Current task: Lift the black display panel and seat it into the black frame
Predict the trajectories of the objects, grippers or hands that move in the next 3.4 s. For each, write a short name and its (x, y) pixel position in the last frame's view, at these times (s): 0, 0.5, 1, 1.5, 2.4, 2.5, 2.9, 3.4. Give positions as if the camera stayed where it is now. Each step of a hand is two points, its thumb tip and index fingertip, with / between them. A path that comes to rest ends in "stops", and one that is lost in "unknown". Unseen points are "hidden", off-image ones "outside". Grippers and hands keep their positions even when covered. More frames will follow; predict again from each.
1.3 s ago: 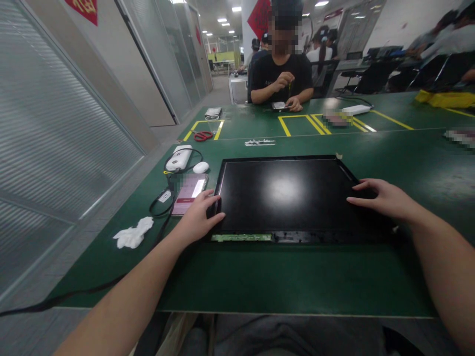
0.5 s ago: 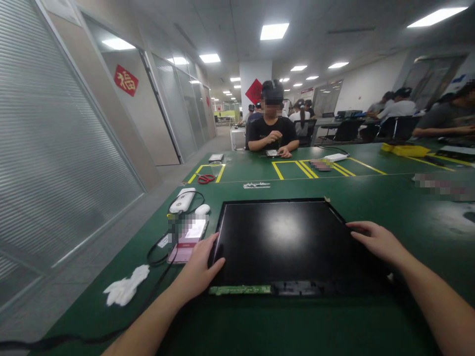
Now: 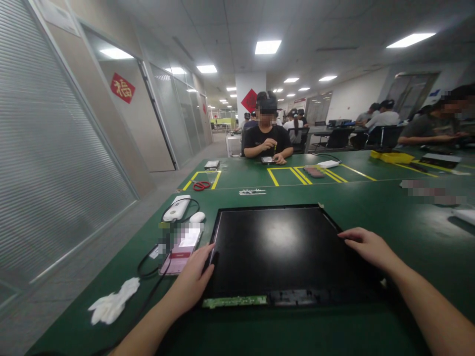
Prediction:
left hand: (210, 264)/(215, 246) (216, 255)/(213, 235) (212, 252)/(209, 237) (221, 257)/(218, 243) (226, 268)/(226, 246) (226, 268)/(226, 245) (224, 266)/(222, 244) (222, 266)/(222, 238)
right hand: (344, 239)/(338, 237) (344, 239)/(339, 234) (345, 239)/(341, 235) (345, 239)/(340, 234) (344, 238)/(339, 234) (344, 235)/(339, 234) (345, 228)/(340, 231) (346, 228)/(344, 230)

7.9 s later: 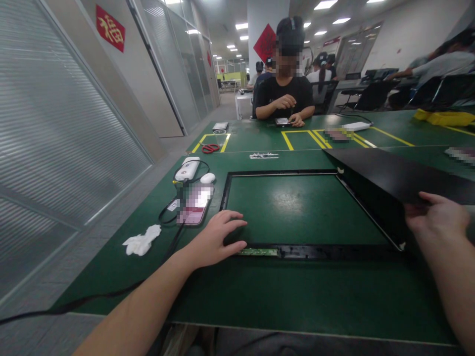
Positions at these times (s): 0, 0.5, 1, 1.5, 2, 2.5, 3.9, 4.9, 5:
black display panel: hidden hidden (350, 175) (334, 181) (298, 193) (288, 199) (289, 206) (284, 202) (285, 202)
left hand: (243, 244)/(248, 227) (242, 241)/(249, 225) (236, 224)/(239, 207) (219, 202)/(214, 192) (211, 200)/(217, 191) (213, 199)/(211, 192) (223, 205)/(220, 201) (218, 206)/(221, 193) (218, 206)/(220, 194)

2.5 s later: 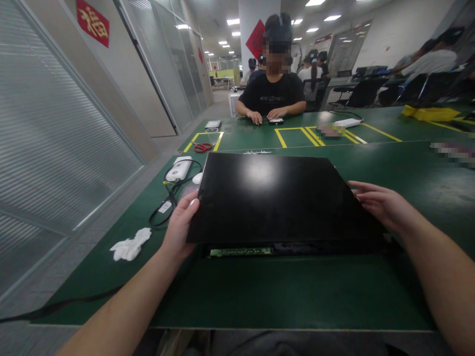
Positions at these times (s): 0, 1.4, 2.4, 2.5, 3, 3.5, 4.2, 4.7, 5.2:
left hand: (203, 200)/(202, 192) (214, 206)/(212, 201) (208, 206)/(212, 192) (209, 207)/(211, 194) (212, 205)/(213, 193) (214, 206)/(216, 195) (218, 208)/(217, 196) (224, 217)/(219, 197) (225, 217)/(217, 197)
right hand: (356, 199)/(350, 185) (363, 190)/(360, 185) (359, 192)/(355, 188) (360, 191)/(357, 188) (363, 190)/(359, 187) (362, 190)/(359, 188) (362, 194)/(356, 190) (356, 195)/(353, 191) (358, 195)/(354, 191)

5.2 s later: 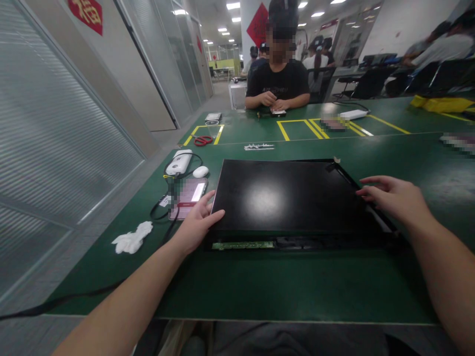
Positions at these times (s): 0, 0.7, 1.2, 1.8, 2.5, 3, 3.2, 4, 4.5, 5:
left hand: (227, 211)/(218, 191) (228, 213)/(221, 192) (228, 212)/(222, 191) (228, 213)/(222, 191) (228, 213)/(222, 191) (226, 218)/(222, 198) (226, 219)/(222, 200) (226, 221)/(229, 203) (225, 227)/(227, 207) (226, 236)/(232, 216)
right hand: (364, 189)/(360, 185) (365, 189)/(360, 185) (366, 193)/(360, 192) (363, 198)/(353, 194) (367, 202)/(353, 194) (360, 197)/(355, 193) (359, 197)/(354, 193) (359, 197)/(354, 193) (364, 199)/(355, 193) (367, 201)/(355, 192)

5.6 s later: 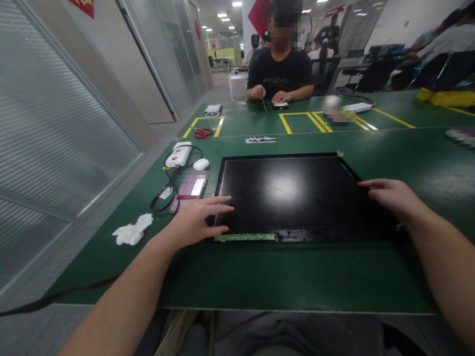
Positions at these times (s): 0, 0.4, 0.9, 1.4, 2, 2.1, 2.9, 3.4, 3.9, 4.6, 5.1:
left hand: (226, 228)/(234, 211) (228, 227)/(231, 206) (219, 206)/(220, 188) (214, 203)/(221, 198) (216, 209)/(221, 207) (215, 208)/(221, 207) (215, 207)/(222, 206) (216, 207)/(221, 189) (218, 200)/(212, 184) (218, 194)/(211, 183) (218, 196)/(226, 188)

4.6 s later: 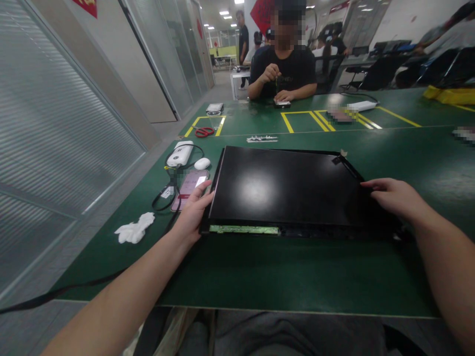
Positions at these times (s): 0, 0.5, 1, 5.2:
left hand: (219, 193)/(212, 182) (218, 196)/(227, 187) (227, 202)/(228, 185) (231, 206)/(231, 198)

